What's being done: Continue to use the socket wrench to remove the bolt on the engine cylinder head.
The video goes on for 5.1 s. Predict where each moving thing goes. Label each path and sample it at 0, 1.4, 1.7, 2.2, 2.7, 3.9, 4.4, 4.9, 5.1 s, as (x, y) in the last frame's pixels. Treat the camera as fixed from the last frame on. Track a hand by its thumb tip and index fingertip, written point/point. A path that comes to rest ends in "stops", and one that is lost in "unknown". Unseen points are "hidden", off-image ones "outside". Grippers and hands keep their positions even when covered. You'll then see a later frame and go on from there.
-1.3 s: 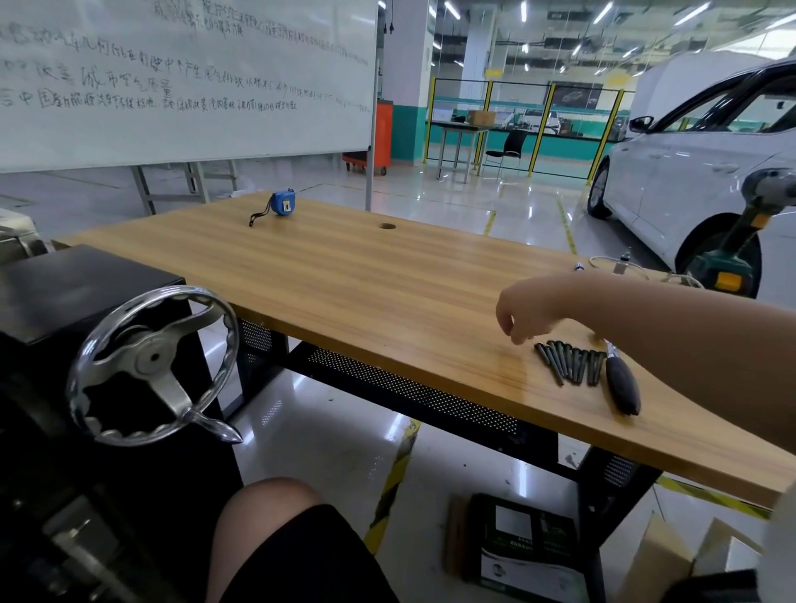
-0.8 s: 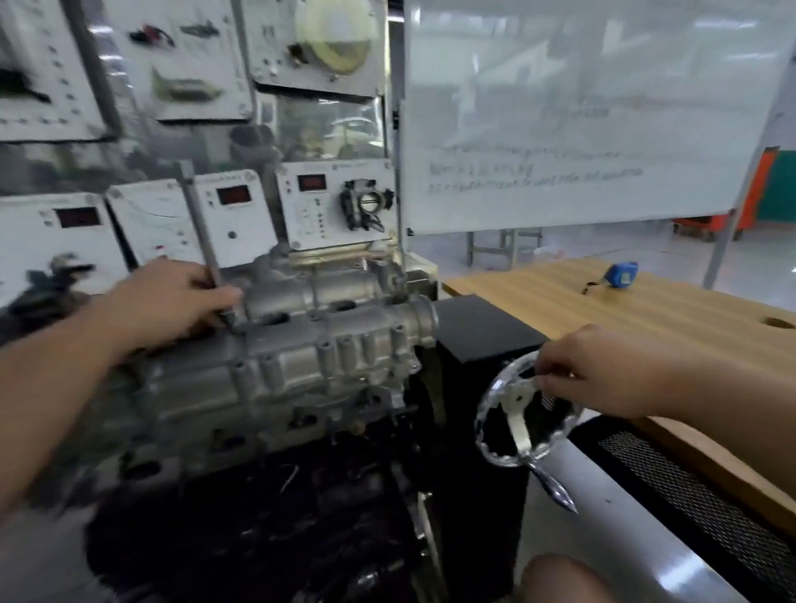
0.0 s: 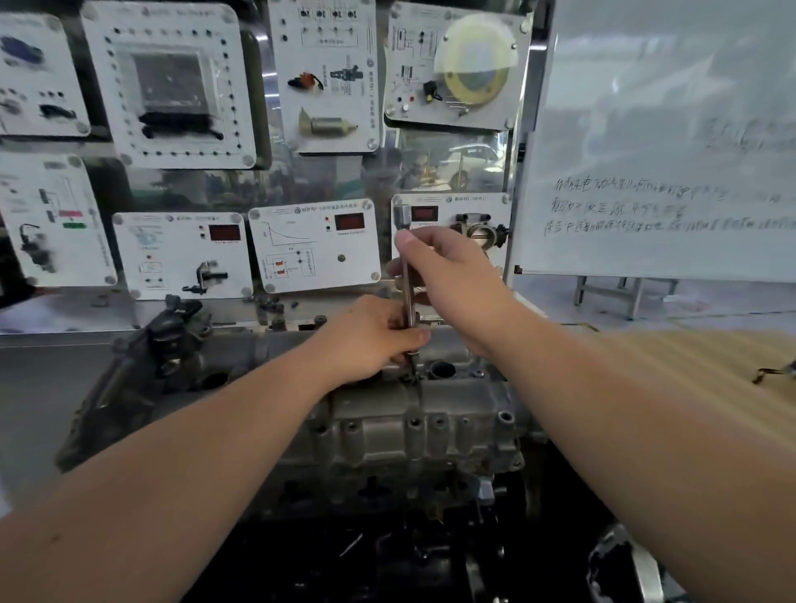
left hand: (427, 329)/(408, 346) (416, 336)/(422, 338) (412, 337)/(407, 350) (421, 341)/(412, 347) (418, 336)/(426, 337) (422, 337)/(419, 330) stops
right hand: (399, 232)/(393, 248) (391, 208)/(401, 231) (406, 207)/(404, 260) (409, 198)/(406, 247) (413, 231)/(395, 240) (382, 259)/(387, 261) (392, 267)/(404, 268) (408, 266)/(407, 280) (394, 270)/(409, 290)

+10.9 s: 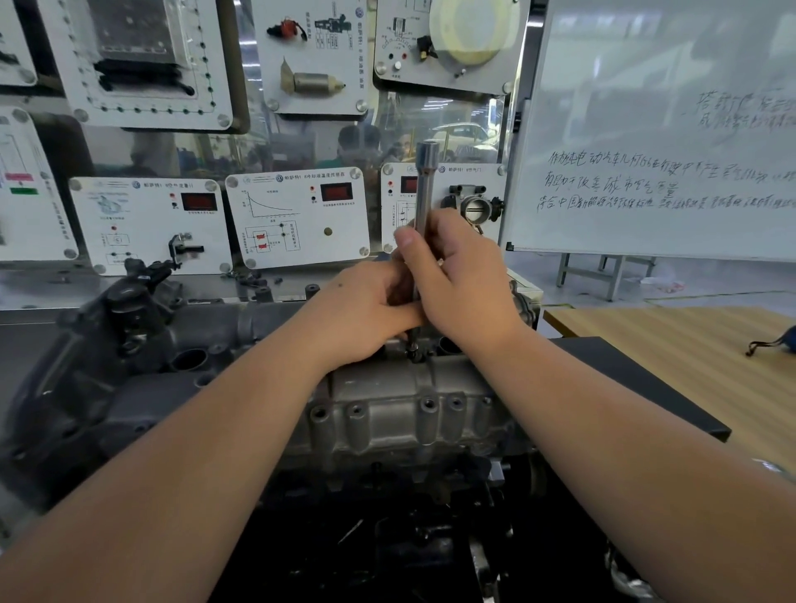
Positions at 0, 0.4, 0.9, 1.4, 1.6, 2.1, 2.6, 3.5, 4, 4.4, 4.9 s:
right hand: (403, 227)/(413, 240) (396, 229)/(410, 239) (397, 228)/(408, 241) (409, 218)/(406, 251) (391, 226)/(405, 232) (394, 227)/(403, 237) (404, 219)/(407, 248) (416, 216)/(421, 253) (410, 219)/(408, 238) (402, 226)/(416, 250) (404, 221)/(416, 239)

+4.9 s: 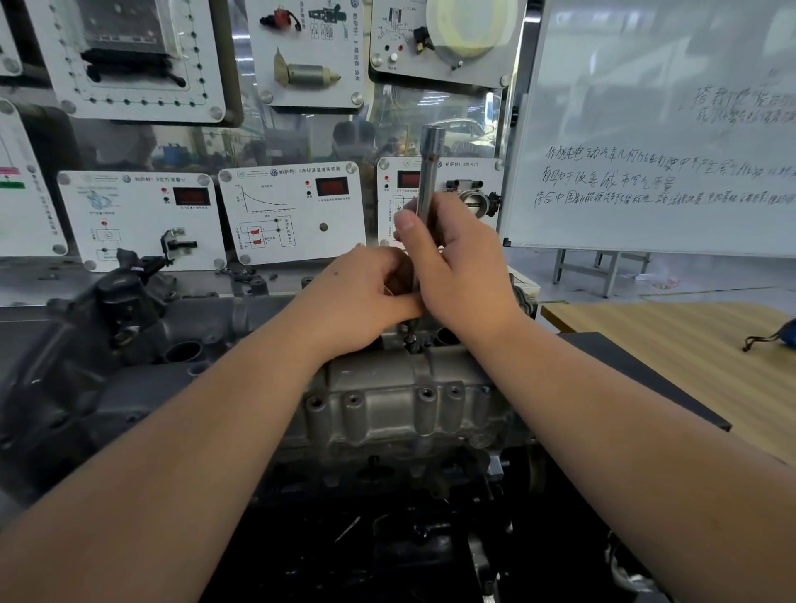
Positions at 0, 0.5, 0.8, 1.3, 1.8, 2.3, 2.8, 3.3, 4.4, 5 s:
left hand: (430, 300)/(428, 291) (423, 298)/(424, 298) (417, 297)/(428, 291) (423, 288)/(432, 293) (425, 286)/(439, 278) (421, 291)/(429, 292) (423, 293)/(436, 286) (426, 295)/(440, 275) (416, 294)/(435, 274) (426, 295)/(430, 275)
right hand: (402, 212)/(414, 231) (392, 221)/(407, 237) (395, 218)/(403, 240) (399, 216)/(412, 242) (418, 209)/(418, 246) (407, 214)/(416, 240) (411, 210)/(419, 245) (406, 215)/(421, 250) (412, 214)/(407, 246) (395, 218)/(406, 236)

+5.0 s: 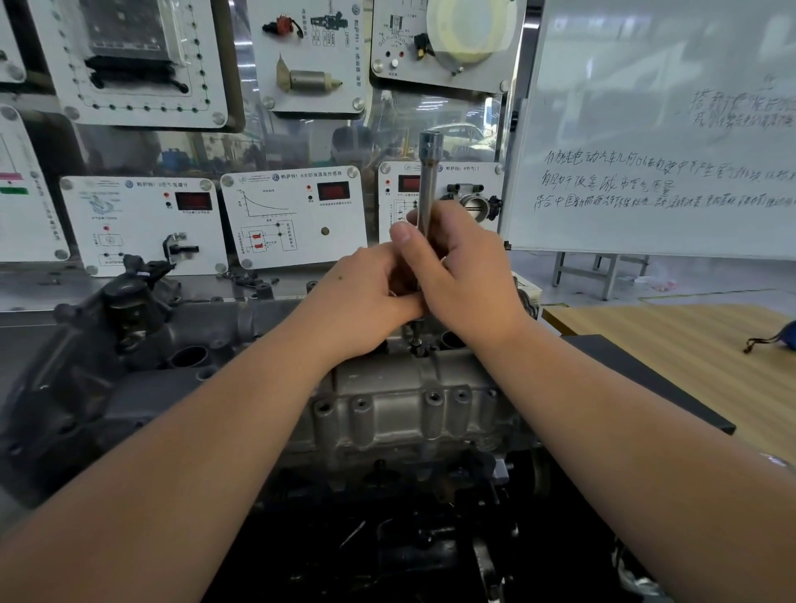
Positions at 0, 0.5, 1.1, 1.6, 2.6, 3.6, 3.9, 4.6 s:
long chrome socket wrench: (423, 236) (426, 236) (423, 234) (421, 235) (427, 236) (417, 236) (424, 234) (385, 202)
left hand: (431, 298)/(435, 278) (434, 301)/(429, 292) (429, 295)/(436, 284) (429, 301)/(434, 290) (428, 301)/(443, 283) (429, 302)/(437, 288) (429, 302)/(452, 279) (414, 248)/(403, 278)
right hand: (401, 222)/(411, 240) (409, 215)/(423, 221) (418, 215)/(422, 240) (420, 217)/(418, 223) (410, 219)/(412, 236) (394, 232)/(403, 237) (416, 223)/(422, 265) (438, 235)/(420, 255)

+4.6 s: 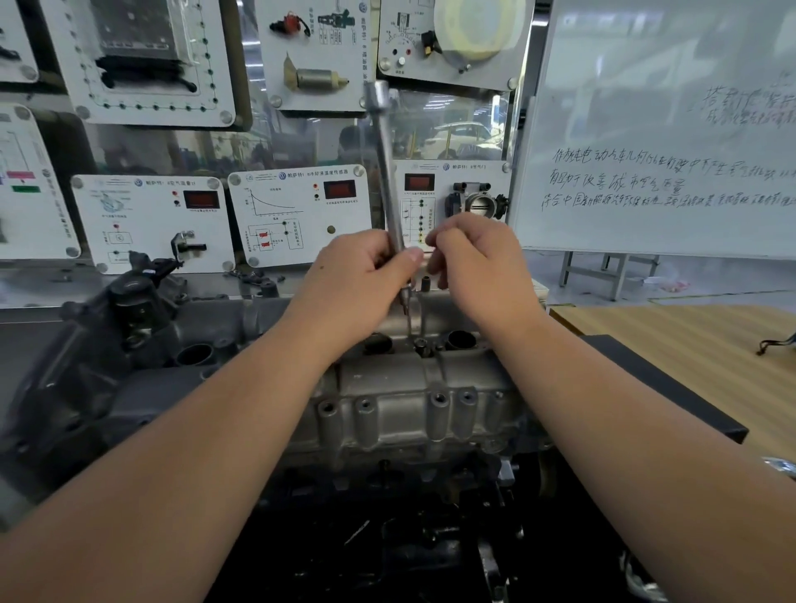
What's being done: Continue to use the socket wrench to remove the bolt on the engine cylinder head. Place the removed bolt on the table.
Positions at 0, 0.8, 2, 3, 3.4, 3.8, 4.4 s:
long chrome socket wrench: (391, 199) (354, 199) hidden hidden (442, 227) (504, 247) (505, 242)
left hand: (419, 245)/(408, 275) (388, 236)/(384, 265) unknown
right hand: (444, 232)/(425, 253) (410, 330)/(414, 330) unknown

